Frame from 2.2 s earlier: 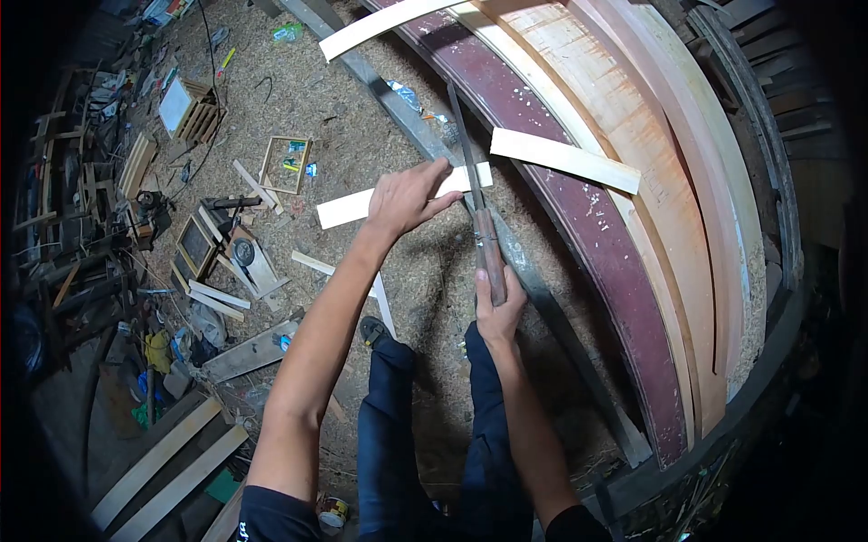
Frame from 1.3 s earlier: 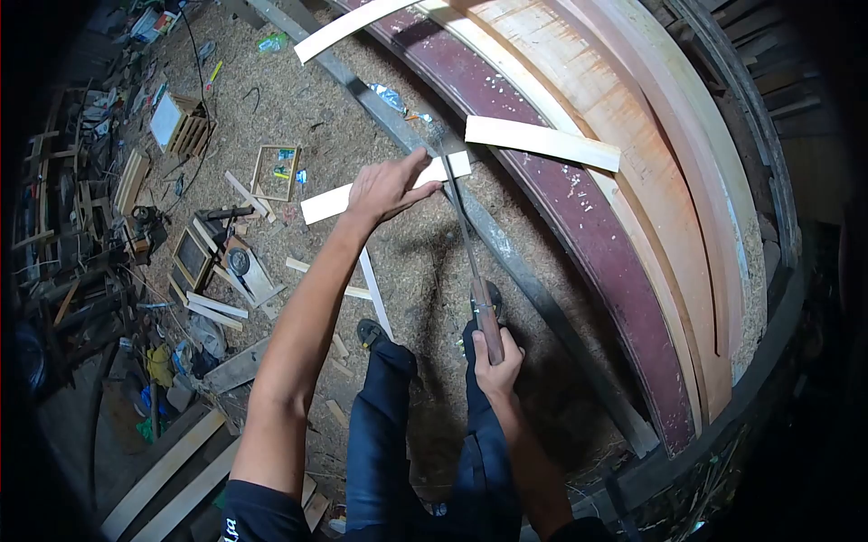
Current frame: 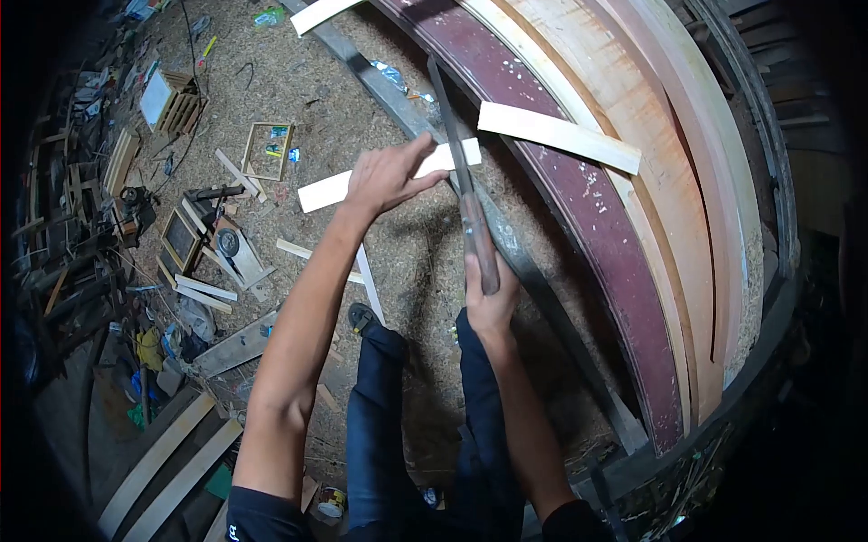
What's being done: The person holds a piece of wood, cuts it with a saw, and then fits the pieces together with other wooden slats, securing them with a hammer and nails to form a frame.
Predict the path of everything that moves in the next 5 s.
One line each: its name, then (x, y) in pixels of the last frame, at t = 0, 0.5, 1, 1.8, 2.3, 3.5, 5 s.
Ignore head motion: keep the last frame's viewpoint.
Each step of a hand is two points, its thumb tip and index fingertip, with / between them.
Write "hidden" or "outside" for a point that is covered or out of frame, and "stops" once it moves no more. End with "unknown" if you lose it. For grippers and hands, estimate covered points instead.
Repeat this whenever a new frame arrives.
hand saw with brown wooden handle: (464, 179) (484, 237) (472, 182) (466, 175) (479, 248) (470, 190) (476, 202)
pale wooden slat: (389, 175) (388, 179) (389, 181) (391, 179) (395, 180) (396, 197) (404, 202)
left hand: (448, 174)/(423, 151) (449, 178)/(426, 154) (450, 177)/(427, 154) (449, 175)/(429, 153) (452, 177)/(428, 153) (452, 190)/(423, 167) (461, 203)/(436, 179)
right hand: (468, 257)/(475, 258) (492, 327)/(504, 334) (480, 260)/(491, 273) (476, 251)/(480, 258) (483, 316)/(488, 321) (482, 264)/(497, 281) (482, 279)/(490, 289)

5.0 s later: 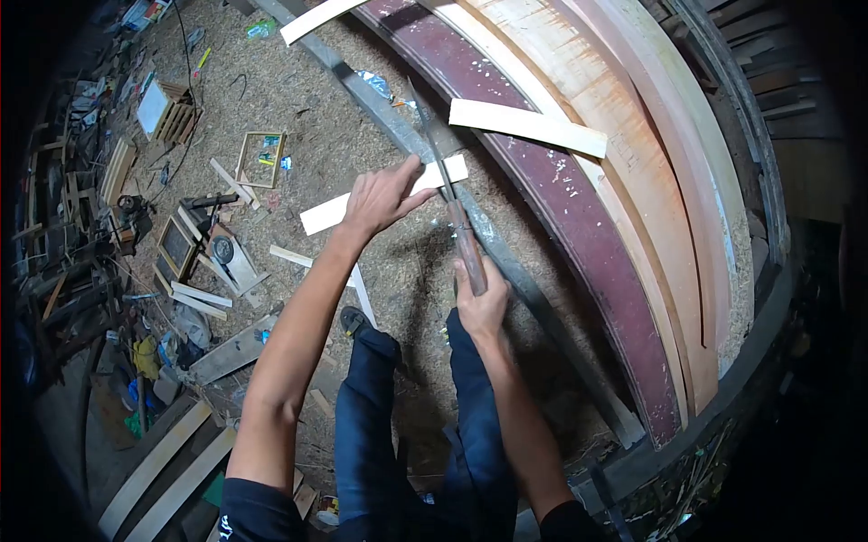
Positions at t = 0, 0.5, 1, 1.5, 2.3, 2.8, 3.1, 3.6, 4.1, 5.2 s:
hand saw with brown wooden handle: (449, 190) (444, 201) (436, 191) (441, 175) (438, 167) (435, 167) (450, 210) (448, 168) (442, 169) (438, 170)
pale wooden slat: (384, 194) (381, 217) (373, 211) (374, 201) (368, 182) stops
left hand: (436, 192)/(412, 172) (431, 202)/(408, 188) (421, 192)/(398, 187) (414, 167)/(406, 183) (428, 174)/(402, 153) (429, 176)/(400, 160) stops
right hand: (456, 261)/(466, 271) (460, 277)/(479, 294) (457, 268)/(475, 282) (460, 252)/(477, 267) (453, 241)/(464, 247) (446, 241)/(458, 247) (459, 284)/(467, 288) (459, 241)/(469, 252) (452, 244)/(460, 247) (444, 245)/(456, 253)

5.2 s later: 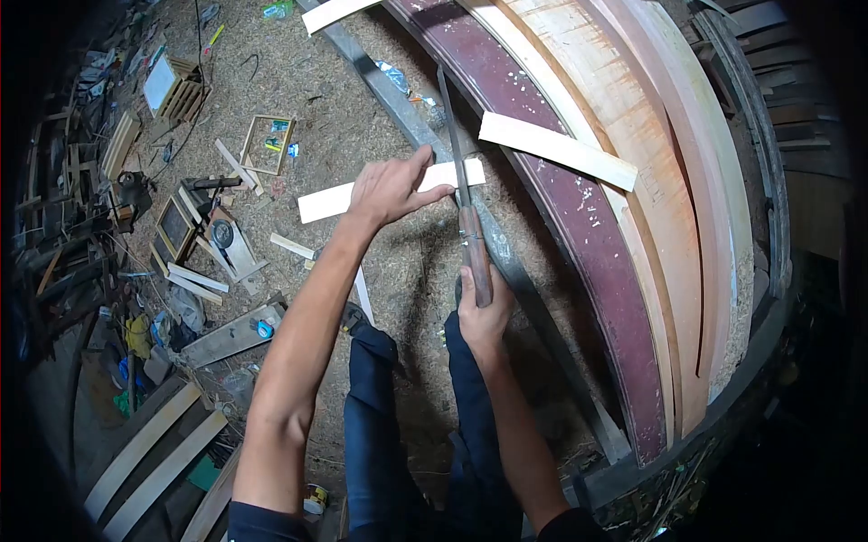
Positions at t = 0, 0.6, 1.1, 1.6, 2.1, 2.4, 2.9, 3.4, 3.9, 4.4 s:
hand saw with brown wooden handle: (462, 187) (474, 214) (480, 252) (480, 222) (485, 243) (489, 258) (481, 227) (489, 265) (483, 233) (516, 211)
pale wooden slat: (392, 190) (398, 203) (399, 205) (401, 205) (401, 205) (401, 204) (397, 200) (399, 201) (394, 193) (388, 202)
left hand: (451, 191)/(418, 169) (460, 209)/(427, 182) (461, 209)/(430, 184) (462, 207)/(431, 182) (461, 208)/(432, 184) (461, 205)/(432, 181) (462, 201)/(431, 176) (461, 201)/(431, 176) (455, 187)/(427, 166) (452, 194)/(420, 173)
right hand: (462, 267)/(473, 276) (468, 296)/(474, 297) (475, 333)/(483, 333) (484, 304)/(495, 313) (484, 323)/(486, 322) (489, 340)/(492, 340) (484, 309)/(490, 308) (493, 336)/(498, 333) (493, 313)/(502, 325) (508, 310)/(525, 330)

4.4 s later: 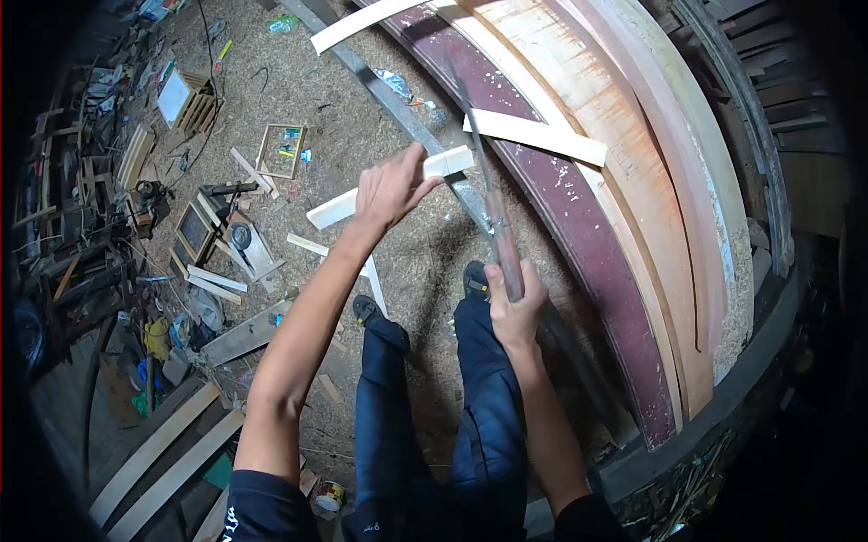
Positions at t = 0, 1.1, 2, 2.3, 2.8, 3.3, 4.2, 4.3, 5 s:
hand saw with brown wooden handle: (490, 183) (429, 120) (314, 161) (312, 178) (314, 171) (428, 198) (461, 193) (463, 198) (464, 201)
pale wooden slat: (389, 186) (347, 222) (274, 256) (261, 274) (249, 273) (345, 221) (386, 193) stops
left hand: (441, 176)/(414, 161) (399, 223)/(392, 204) (333, 247)/(312, 242) (316, 247)/(298, 248) (278, 246)/(275, 233) (393, 210)/(385, 179) (446, 187)/(426, 171) stops
right hand: (488, 265)/(506, 284) (434, 223)/(443, 203) (347, 242)/(356, 233) (332, 246)/(340, 238) (323, 236)/(345, 229) (439, 243)/(455, 256) (480, 256)/(476, 271) (481, 259)/(476, 275) (483, 265)/(479, 281)

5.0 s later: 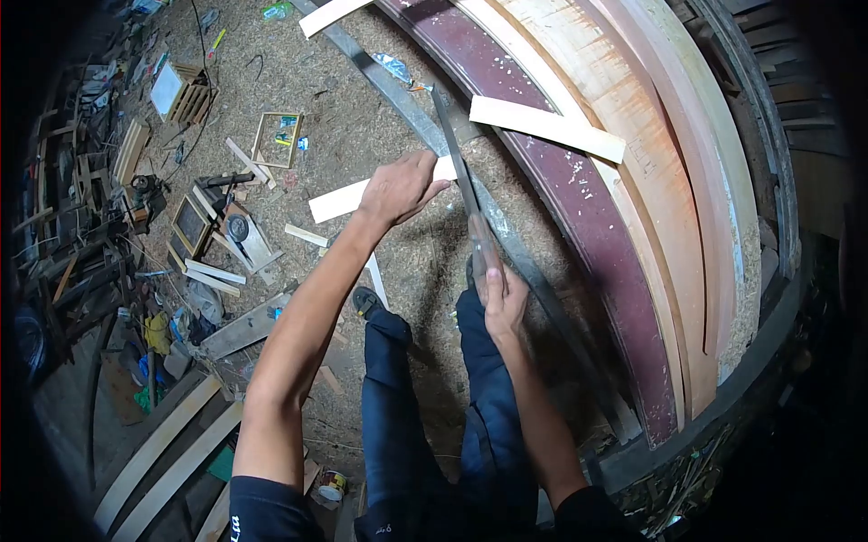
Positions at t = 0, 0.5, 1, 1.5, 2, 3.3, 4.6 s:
hand saw with brown wooden handle: (469, 198) (465, 183) (471, 207) (469, 199) (477, 211) (469, 191) (608, 61)
pale wooden slat: (382, 188) (382, 186) (382, 185) (381, 183) (383, 180) (385, 193) (460, 143)
pale wooden slat: (549, 127) (549, 127) (549, 127) (549, 127) (549, 127) (549, 127) (517, 137)
left hand: (449, 181)/(426, 170) (448, 180)/(425, 166) (447, 178)/(426, 163) (448, 171)/(425, 156) (450, 172)/(425, 156) (450, 187)/(425, 169) (522, 134)/(518, 122)
right hand: (490, 268)/(485, 284) (485, 256)/(481, 273) (492, 279)/(483, 279) (489, 272)/(482, 277) (495, 279)/(488, 289) (489, 248)/(486, 262) (583, 152)/(610, 126)

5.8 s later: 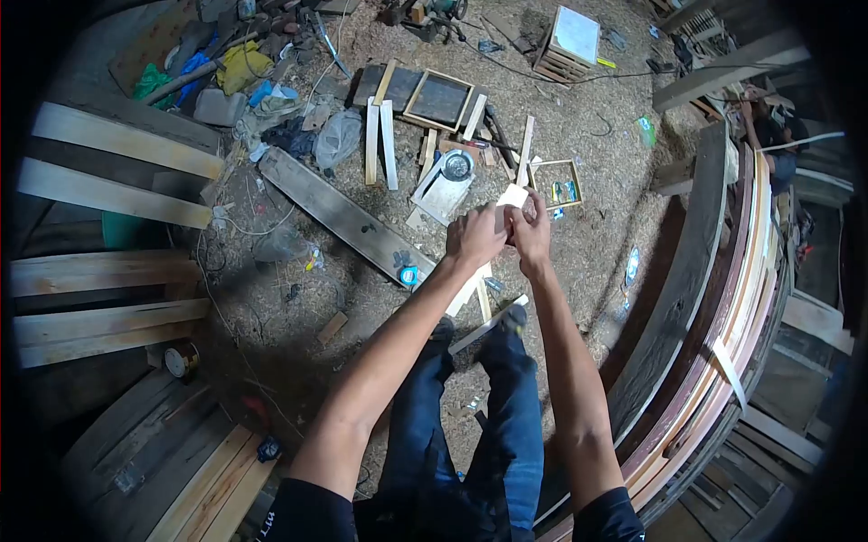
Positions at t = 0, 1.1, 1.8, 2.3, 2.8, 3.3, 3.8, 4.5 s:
pale wooden slat: (479, 257) (480, 85) (416, 82) (403, 90) stops
pale wooden slat: (488, 241) (477, 93) (427, 93) stops
left hand: (501, 231)/(489, 211) (480, 64)/(471, 65) (420, 68)/(417, 68) (409, 74)/(408, 73) stops
right hand: (510, 210)/(527, 192) (484, 68)/(485, 74) (432, 74)/(434, 79) (427, 82)/(432, 84) (420, 90)/(430, 87) stops

